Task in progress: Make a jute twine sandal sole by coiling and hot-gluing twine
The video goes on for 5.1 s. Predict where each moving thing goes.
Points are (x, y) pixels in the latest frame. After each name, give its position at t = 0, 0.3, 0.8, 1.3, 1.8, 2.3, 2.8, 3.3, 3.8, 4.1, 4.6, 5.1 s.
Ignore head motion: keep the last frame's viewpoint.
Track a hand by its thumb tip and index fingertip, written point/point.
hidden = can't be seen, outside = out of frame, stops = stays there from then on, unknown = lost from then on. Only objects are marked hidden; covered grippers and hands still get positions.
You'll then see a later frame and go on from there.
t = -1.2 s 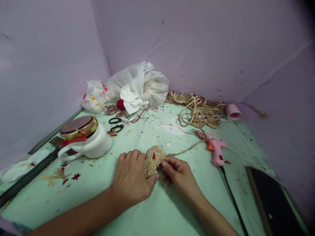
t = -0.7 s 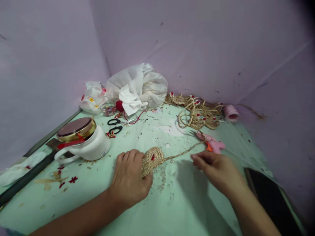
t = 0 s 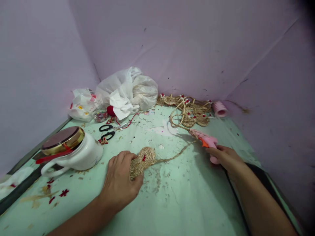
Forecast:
coiled jute twine sandal sole: (142, 163) (140, 162) (136, 158) (139, 161) (144, 157) (147, 156) (148, 155) (143, 145) (146, 143) (146, 142) (145, 142) (134, 146)
pink hot glue gun: (208, 142) (229, 137) (200, 136) (191, 153) (197, 152) (198, 150) (204, 149) (203, 148) (203, 148) (203, 149) (202, 147) (202, 131)
left hand: (137, 172)/(137, 160) (134, 170)/(135, 159) (131, 167)/(132, 155) (132, 171)/(136, 157) (126, 156)/(139, 140) (135, 156)/(135, 167) (142, 157)/(143, 169) (143, 144)/(143, 147) (145, 142)/(142, 149) (144, 141)/(142, 149) (143, 141)/(141, 148) (133, 148)/(132, 152)
right hand: (205, 150)/(207, 151) (217, 145)/(221, 143) (196, 149)/(197, 146) (187, 165)/(187, 160) (193, 163)/(196, 160) (193, 162)/(196, 162) (197, 160)/(200, 158) (199, 158)/(201, 161) (197, 159)/(198, 158) (197, 159)/(198, 157) (196, 159)/(199, 161) (199, 138)/(200, 137)

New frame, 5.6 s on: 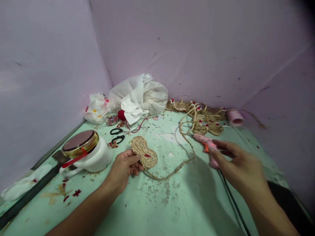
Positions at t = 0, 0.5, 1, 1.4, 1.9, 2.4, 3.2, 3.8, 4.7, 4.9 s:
coiled jute twine sandal sole: (144, 152) (152, 161) (154, 161) (151, 160) (150, 161) (149, 163) (143, 197) (142, 179) stops
pink hot glue gun: (210, 146) (212, 148) (212, 148) (212, 148) (212, 148) (212, 148) (212, 148) (212, 148) (219, 147) (221, 151)
left hand: (144, 156)/(142, 157) (153, 169)/(152, 165) (154, 167)/(153, 166) (155, 167)/(151, 167) (154, 168)/(150, 171) (155, 171)/(153, 171) (148, 205)/(151, 199) (152, 184)/(152, 177) stops
right hand: (207, 148)/(208, 142) (157, 179)/(162, 154) (156, 178)/(161, 160) (159, 180)/(166, 156) (163, 178)/(164, 171) (162, 179)/(163, 161) (162, 199)/(153, 179) (200, 158)/(196, 154) (217, 157)/(218, 159) unknown

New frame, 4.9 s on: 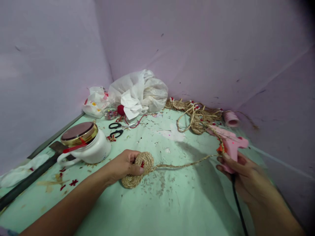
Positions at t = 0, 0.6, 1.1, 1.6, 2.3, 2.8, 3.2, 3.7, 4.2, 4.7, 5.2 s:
pink hot glue gun: (215, 148) (222, 160) (188, 173) (186, 174) (187, 176) (185, 177) (186, 176) (187, 174) (225, 154) (215, 146) (213, 148)
left hand: (148, 174)/(148, 169) (146, 160)/(146, 161) (144, 152)/(145, 160) (146, 162)/(147, 162) (147, 169)/(146, 169) (147, 168)/(147, 168) (147, 167)/(145, 169) (147, 168)/(146, 169) (148, 166)/(145, 163) (148, 166)/(145, 166) (149, 170)/(148, 166)

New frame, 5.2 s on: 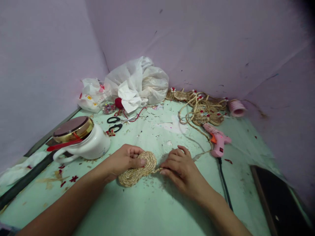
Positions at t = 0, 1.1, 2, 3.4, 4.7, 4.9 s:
coiled jute twine sandal sole: (138, 168) (139, 174) (148, 167) (147, 172) (165, 164) (166, 164)
left hand: (150, 165)/(149, 160) (152, 170)/(155, 170) (151, 172)/(150, 161) (137, 179)/(149, 171) (147, 153)/(151, 151) (158, 157)/(167, 149)
right hand: (160, 171)/(160, 171) (162, 165)/(159, 167) (162, 163)/(159, 163) (159, 179)/(155, 156) (173, 182)/(178, 168) (177, 183)/(171, 176)

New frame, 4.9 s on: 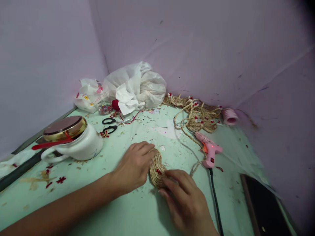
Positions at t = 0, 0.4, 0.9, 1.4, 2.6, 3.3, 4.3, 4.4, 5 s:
coiled jute twine sandal sole: (157, 168) (157, 168) (155, 168) (157, 166) (166, 164) (168, 163) (154, 185) (153, 187) (157, 199)
left hand: (150, 161)/(159, 153) (153, 165)/(162, 156) (148, 157)/(143, 167) (158, 157)/(152, 161) (164, 160)/(160, 165) (164, 163)/(160, 169) (153, 178)/(155, 170) (154, 185)/(154, 179) (161, 194)/(163, 182)
right hand: (166, 188)/(161, 181) (164, 192)/(151, 183) (169, 180)/(165, 171) (170, 179)/(163, 167) (175, 169)/(174, 161) (176, 168)/(176, 160) (166, 184)/(164, 164) (173, 177)/(173, 160) (158, 190)/(159, 189)

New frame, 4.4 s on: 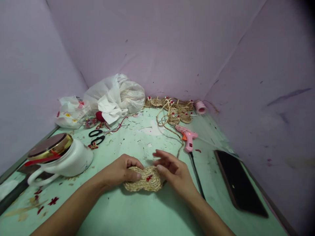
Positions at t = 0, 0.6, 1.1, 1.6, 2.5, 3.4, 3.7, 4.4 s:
coiled jute twine sandal sole: (143, 179) (147, 187) (153, 192) (153, 194) (153, 172) (149, 170) (150, 170) (150, 172)
left hand: (143, 177)/(144, 173) (149, 181)/(151, 173) (150, 176)/(152, 170) (148, 166)/(148, 173) (153, 177)/(146, 176) (149, 174)/(146, 174) (149, 174)/(146, 174) (151, 176)/(147, 176)
right hand: (157, 166)/(157, 153) (147, 180)/(149, 180) (153, 178)/(142, 170) (144, 188)/(147, 182) (159, 170)/(157, 157) (151, 174)/(151, 172) (152, 175)/(152, 172) (154, 173)/(153, 172)

